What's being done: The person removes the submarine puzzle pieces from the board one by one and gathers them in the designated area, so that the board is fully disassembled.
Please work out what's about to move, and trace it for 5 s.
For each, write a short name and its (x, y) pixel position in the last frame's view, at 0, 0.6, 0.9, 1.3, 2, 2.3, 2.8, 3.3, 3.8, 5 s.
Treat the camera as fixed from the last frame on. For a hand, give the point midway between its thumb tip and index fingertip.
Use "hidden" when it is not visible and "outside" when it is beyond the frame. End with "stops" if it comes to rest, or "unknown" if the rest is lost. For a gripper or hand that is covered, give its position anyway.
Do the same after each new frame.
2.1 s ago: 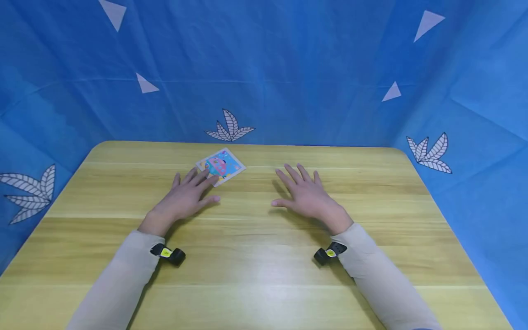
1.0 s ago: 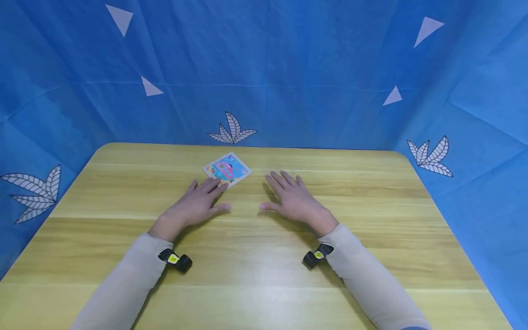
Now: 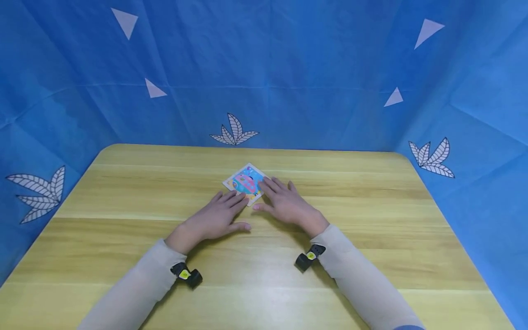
submarine puzzle board: (247, 184) (250, 186) (253, 188) (259, 192) (266, 199) (270, 207) (270, 213) (270, 213) (272, 218) (271, 217)
left hand: (252, 211) (255, 215) (261, 220) (251, 206) (257, 217) (260, 220) (262, 218) (262, 218) (262, 223) (270, 220)
right hand: (258, 193) (261, 194) (262, 195) (266, 198) (278, 202) (281, 210) (281, 214) unknown

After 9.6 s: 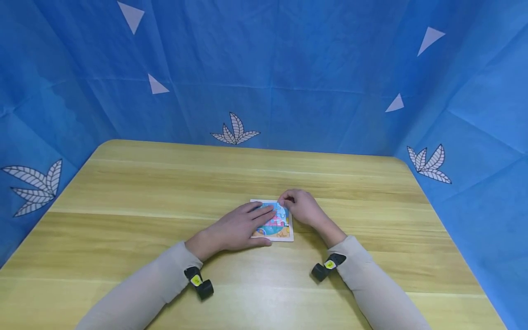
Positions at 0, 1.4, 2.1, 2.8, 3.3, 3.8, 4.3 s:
light blue corner puzzle piece: (283, 207) (282, 206) (296, 200) (325, 194) (339, 194) (347, 194) (348, 195)
right hand: (282, 201) (282, 200) (296, 192) (325, 186) (339, 186) (344, 186) (345, 187)

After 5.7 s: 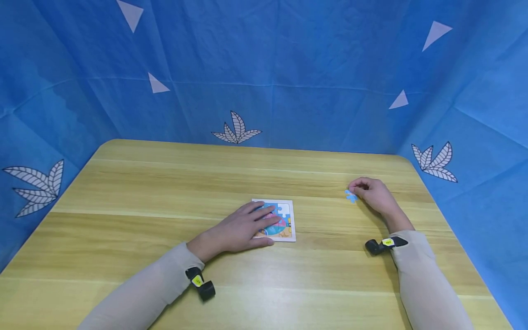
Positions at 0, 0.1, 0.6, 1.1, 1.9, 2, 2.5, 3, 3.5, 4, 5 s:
left hand: (279, 229) (279, 229) (278, 229) (278, 229) (276, 224) (274, 223) (268, 221) unknown
right hand: (349, 187) (349, 187) (349, 185) (339, 182) (313, 191) (308, 192) (286, 198) (281, 206) (281, 207) (281, 206) (277, 205)

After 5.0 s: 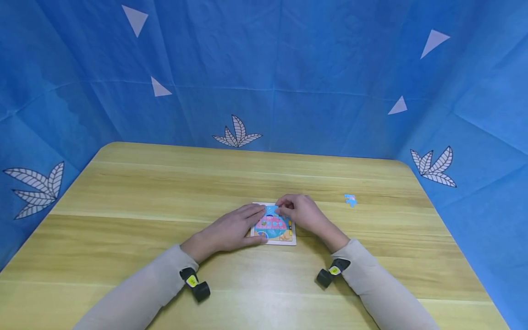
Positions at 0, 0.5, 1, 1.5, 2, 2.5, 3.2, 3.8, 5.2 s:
light blue puzzle piece with dark mark: (273, 211) (273, 210) (273, 210) (272, 209) (271, 209) (271, 209) (276, 203) (283, 202) (325, 187)
right hand: (278, 208) (278, 208) (279, 208) (279, 207) (278, 208) (278, 207) (282, 200) (289, 198) (329, 181)

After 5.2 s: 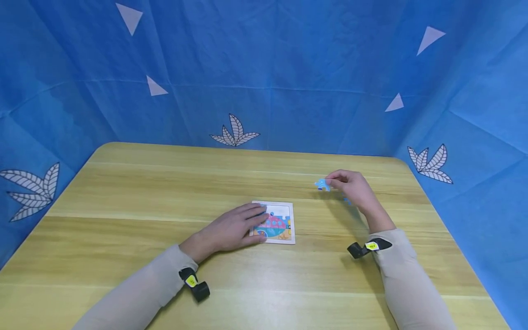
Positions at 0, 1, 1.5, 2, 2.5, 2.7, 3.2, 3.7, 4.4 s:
light blue puzzle piece with dark mark: (323, 185) (334, 192) (332, 196) (333, 197) (332, 196) (332, 196) hidden hidden (332, 196)
right hand: (327, 180) (338, 186) (336, 189) (334, 189) (333, 194) (332, 194) (320, 192) (299, 199) (271, 204)

